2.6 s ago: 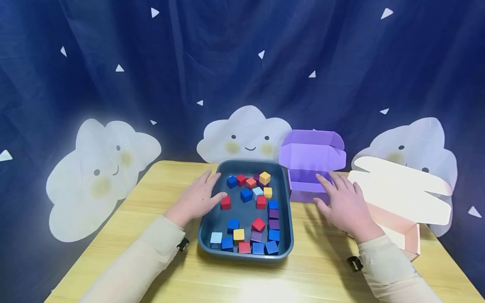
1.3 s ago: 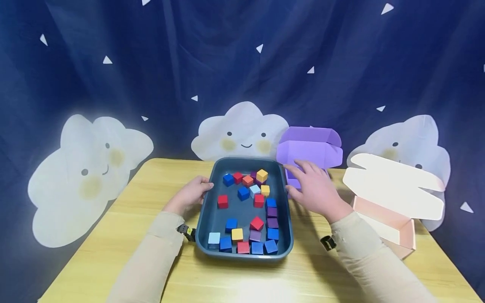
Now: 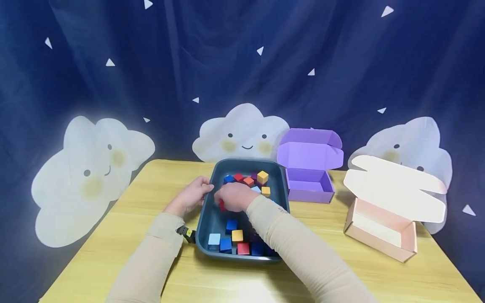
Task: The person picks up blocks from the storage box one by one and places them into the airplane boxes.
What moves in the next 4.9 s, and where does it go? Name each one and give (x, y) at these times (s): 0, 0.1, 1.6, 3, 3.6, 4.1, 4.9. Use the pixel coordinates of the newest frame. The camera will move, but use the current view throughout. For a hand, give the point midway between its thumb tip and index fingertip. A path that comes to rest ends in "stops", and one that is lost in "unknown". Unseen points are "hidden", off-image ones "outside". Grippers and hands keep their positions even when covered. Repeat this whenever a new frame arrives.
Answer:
red block: (222, 205) (223, 205) (293, 175) hidden hidden hidden hidden
right hand: (218, 207) (219, 207) (294, 175) (288, 180) (272, 167) (256, 175) (269, 170)

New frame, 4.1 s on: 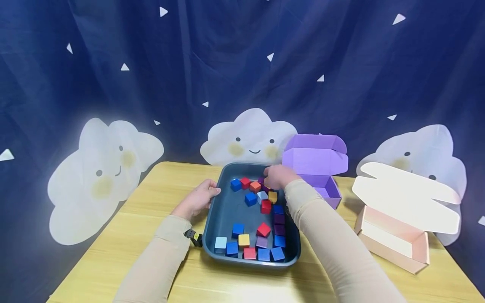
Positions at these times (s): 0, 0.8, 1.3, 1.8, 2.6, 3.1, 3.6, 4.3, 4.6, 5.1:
yellow block: (272, 180) (277, 178) (304, 180) (303, 184) hidden hidden (304, 186) stops
blue block: (251, 199) (251, 199) (251, 199) (251, 199) (251, 199) (251, 199) (249, 198) (253, 193) (270, 175) (312, 178)
right hand: (264, 179) (277, 175) (303, 178) (301, 183) (296, 175) (260, 171) (246, 198) (248, 191) (268, 174) (313, 175)

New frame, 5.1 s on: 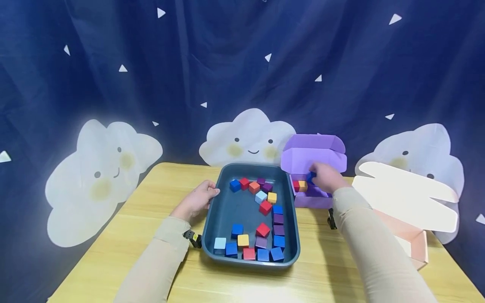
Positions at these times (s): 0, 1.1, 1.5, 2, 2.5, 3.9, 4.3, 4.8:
blue block: (311, 178) (310, 189) stops
light blue block: (261, 197) (261, 197) (261, 197) (259, 199) (260, 194) (316, 182) hidden hidden
right hand: (312, 174) (307, 180) (273, 175) (256, 196) (258, 191) (319, 180) (322, 179) (318, 184)

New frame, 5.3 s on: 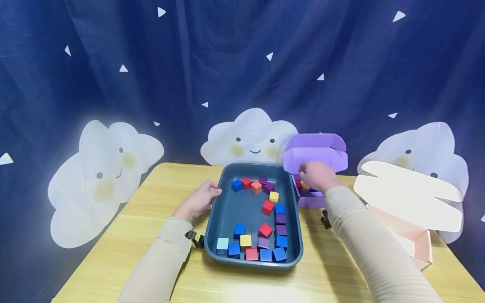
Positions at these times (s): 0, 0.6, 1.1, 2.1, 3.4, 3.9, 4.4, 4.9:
purple block: (269, 187) hidden hidden (287, 172) (297, 188) hidden hidden hidden
right hand: (300, 174) (259, 177) (264, 190) (285, 172) (296, 189) (299, 193) stops

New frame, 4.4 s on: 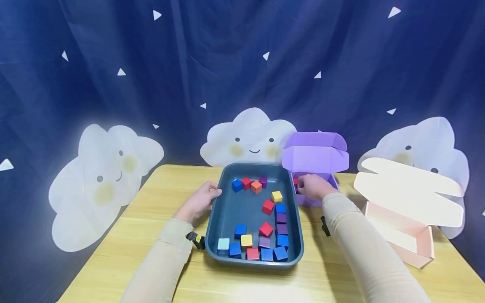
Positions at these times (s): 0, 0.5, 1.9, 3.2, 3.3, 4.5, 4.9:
blue block: (240, 230) (240, 230) hidden (290, 175) (299, 178) (303, 188) (303, 188)
right hand: (299, 191) (299, 192) (230, 231) (287, 177) (298, 180) (302, 184) (293, 168)

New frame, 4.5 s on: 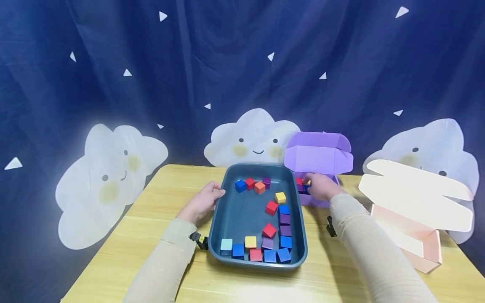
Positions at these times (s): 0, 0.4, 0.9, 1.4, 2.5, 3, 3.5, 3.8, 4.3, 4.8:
orange block: (260, 188) (260, 188) (260, 188) (257, 188) (287, 172) (316, 182) (315, 188) stops
right hand: (306, 185) (297, 169) (263, 173) (257, 187) (288, 174) (316, 185) (316, 188) (316, 188) (309, 174) (277, 171)

